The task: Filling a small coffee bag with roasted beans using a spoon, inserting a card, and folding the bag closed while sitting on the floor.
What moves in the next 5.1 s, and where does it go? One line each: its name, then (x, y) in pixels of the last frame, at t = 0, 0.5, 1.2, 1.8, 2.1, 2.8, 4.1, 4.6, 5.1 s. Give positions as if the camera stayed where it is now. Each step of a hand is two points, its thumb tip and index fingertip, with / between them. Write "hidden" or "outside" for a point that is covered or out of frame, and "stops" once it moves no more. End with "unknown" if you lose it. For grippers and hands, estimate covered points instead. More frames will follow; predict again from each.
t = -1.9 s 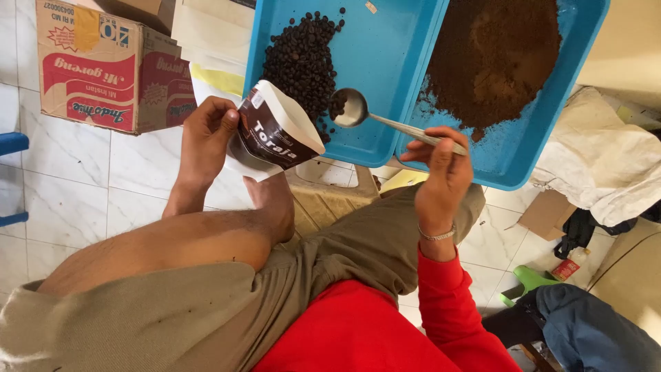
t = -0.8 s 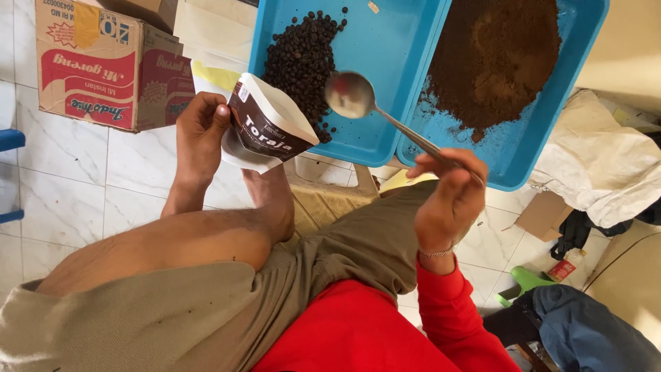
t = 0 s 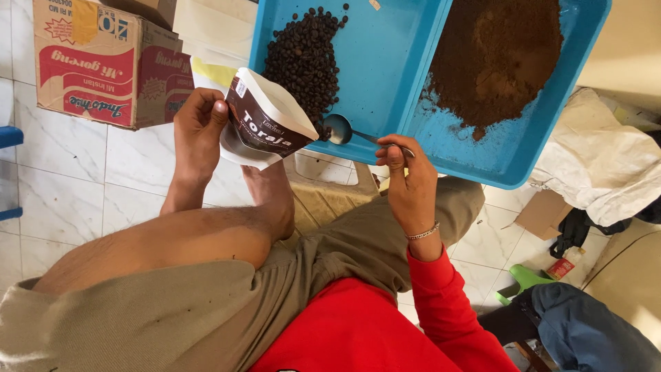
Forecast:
long-handled metal spoon: (365, 136) (361, 136) (389, 122) (349, 134) (390, 122) (358, 136) (376, 126) (394, 115) (367, 118)
left hand: (225, 100)/(233, 105) (221, 99)/(228, 104) (232, 103)/(237, 108) (230, 104)/(236, 109) (214, 99)/(224, 104) (215, 98)/(223, 103) (236, 107)/(242, 110) (226, 102)/(232, 106) (226, 102)/(232, 107)
right hand: (394, 146)/(380, 141) (395, 143)/(381, 139) (462, 148)/(438, 133) (416, 208)/(391, 180) (438, 153)/(421, 138) (386, 145)/(373, 142) (455, 169)/(424, 149) (444, 149)/(424, 130) (400, 129)/(387, 123)

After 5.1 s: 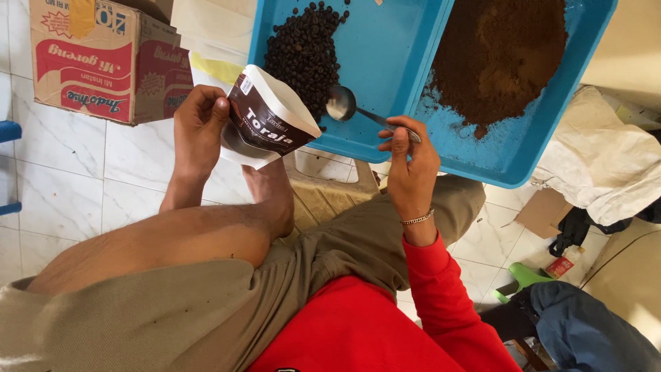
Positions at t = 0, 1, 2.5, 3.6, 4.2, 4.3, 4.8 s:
long-handled metal spoon: (370, 116) (366, 129) (381, 128) (380, 125) (376, 122) (383, 120) (382, 125)
left hand: (227, 97)/(233, 102) (236, 102)/(240, 106) (239, 102)/(242, 107) (232, 100)/(237, 104) (230, 96)/(235, 101) (230, 97)/(235, 102) (238, 102)/(242, 106)
right hand: (402, 127)/(389, 121) (432, 175)/(408, 157) (439, 155)/(422, 141) (411, 137)/(397, 132) (421, 137)/(404, 129) (438, 140)/(418, 130) (453, 163)/(430, 144)

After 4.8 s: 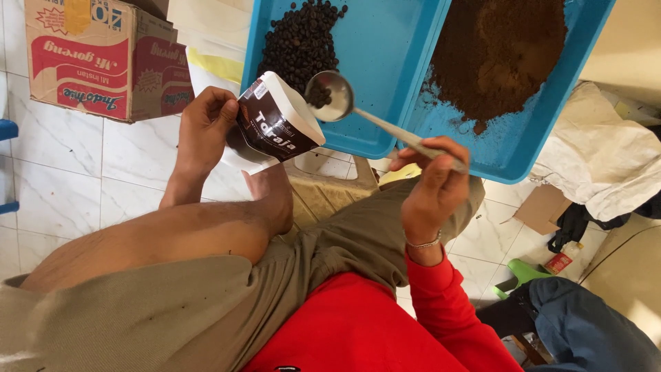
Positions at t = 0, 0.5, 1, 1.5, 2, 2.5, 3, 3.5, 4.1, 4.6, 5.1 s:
brown and white Toraja coffee pouch: (273, 124) (268, 119) (265, 119) (265, 119) (271, 123) (269, 119) (262, 112) (261, 112) (272, 125) (268, 121) (260, 114)
long-handled metal spoon: (379, 122) (356, 122) (386, 103) (379, 101) (383, 117) (396, 115) (361, 130) (359, 129) (386, 118) (359, 122) (382, 117)
left hand: (235, 101)/(239, 105) (229, 97)/(236, 103) (226, 96)/(232, 101) (227, 97)/(234, 103) (235, 101)/(239, 105) (230, 96)/(234, 101) (219, 91)/(225, 96) (219, 93)/(225, 98) (235, 101)/(236, 106) (229, 99)/(233, 103) (217, 93)/(223, 97)
right hand: (451, 159)/(428, 140) (427, 199)/(398, 176) (417, 121)/(405, 112) (427, 119)/(410, 110) (461, 157)/(434, 133) (446, 146)/(425, 133) (388, 135)/(376, 133) (399, 135)/(381, 130) (463, 156)/(439, 135) (413, 193)/(390, 168) (412, 130)/(400, 124)

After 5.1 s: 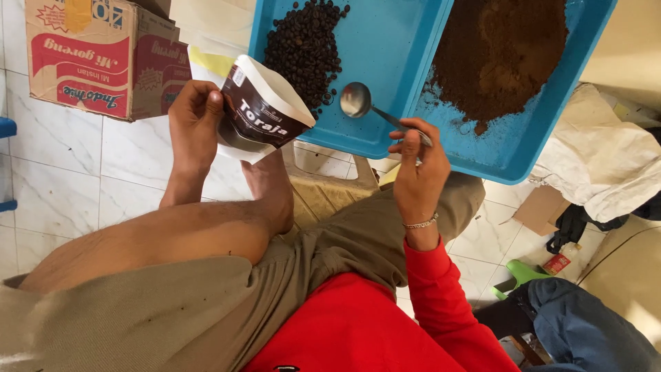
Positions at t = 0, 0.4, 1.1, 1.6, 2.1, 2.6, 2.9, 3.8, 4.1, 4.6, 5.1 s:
brown and white Toraja coffee pouch: (260, 112) (256, 106) (269, 120) (272, 122) (271, 123) (267, 117) (266, 116) (264, 114) (264, 114) (269, 117) (264, 114)
long-handled metal spoon: (384, 116) (362, 114) (396, 107) (383, 126) (379, 127) (337, 133) (399, 100) (379, 97) (393, 97) (393, 117) (380, 114)
left hand: (217, 90)/(223, 94) (211, 88)/(218, 92) (232, 96)/(236, 100) (234, 98)/(238, 102) (235, 99)/(238, 102) (228, 95)/(235, 102) (227, 95)/(234, 100) (225, 92)/(232, 97) (225, 92)/(233, 97) (232, 95)/(236, 99) (225, 93)/(231, 99)
right hand: (414, 129)/(402, 122) (389, 129)/(378, 122) (464, 138)/(440, 120) (452, 162)/(426, 142) (445, 162)/(420, 141) (379, 198)/(360, 178) (458, 158)/(443, 128) (407, 112)/(395, 101) (431, 117)/(414, 102) (452, 156)/(433, 131) (440, 170)/(419, 144)

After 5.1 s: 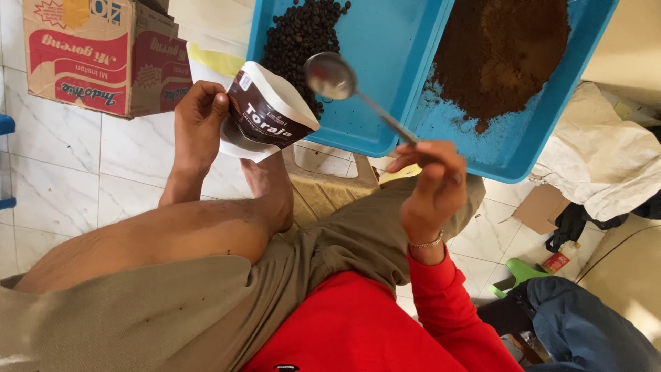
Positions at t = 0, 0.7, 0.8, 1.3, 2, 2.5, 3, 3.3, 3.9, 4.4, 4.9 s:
brown and white Toraja coffee pouch: (264, 114) (241, 107) (253, 104) (254, 106) (188, 60) outside outside outside outside outside outside
long-handled metal spoon: (378, 110) (386, 145) (388, 154) (445, 245) outside outside (545, 60) (447, 127) stops
left hand: (225, 92)/(231, 99) (197, 89)/(214, 91) (207, 85)/(223, 91) (217, 88)/(221, 105) (100, 30)/(128, 41) outside outside outside outside outside outside
right hand: (440, 168)/(419, 141) (419, 154)/(406, 145) (418, 159)/(407, 148) (420, 155)/(408, 144) (420, 165)/(408, 146) (503, 49)/(469, 50) (444, 28)/(427, 44) (463, 35)/(467, 36) (641, 27)/outside outside outside

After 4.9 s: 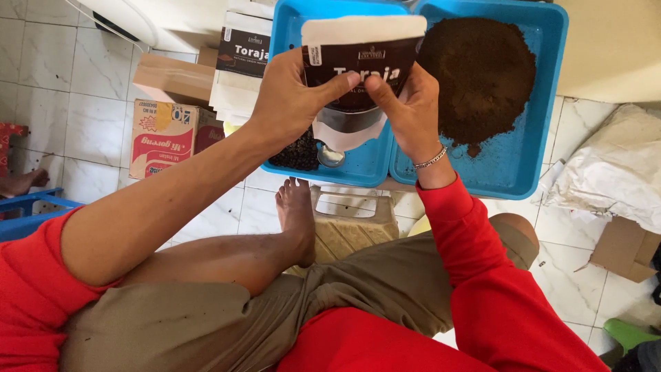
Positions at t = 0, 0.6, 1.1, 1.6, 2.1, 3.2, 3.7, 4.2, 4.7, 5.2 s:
brown and white Toraja coffee pouch: (358, 79) (355, 85) (358, 91) (353, 95) (347, 92) (353, 96) (357, 94) (358, 96) (351, 99) (349, 95)
left hand: (353, 82)/(348, 73) (345, 88)/(333, 46) (345, 94)/(330, 31) (356, 101)/(333, 46) (348, 89)/(323, 46) (359, 103)/(329, 59) (343, 99)/(328, 52) (346, 102)/(324, 50) (339, 101)/(320, 62) (345, 109)/(328, 60)
right hand: (370, 84)/(371, 67) (369, 86)/(364, 77) (378, 81)/(372, 70) (385, 94)/(405, 65) (375, 91)/(389, 59) (360, 107)/(369, 73) (364, 96)/(382, 63) (359, 99)/(374, 66) stops

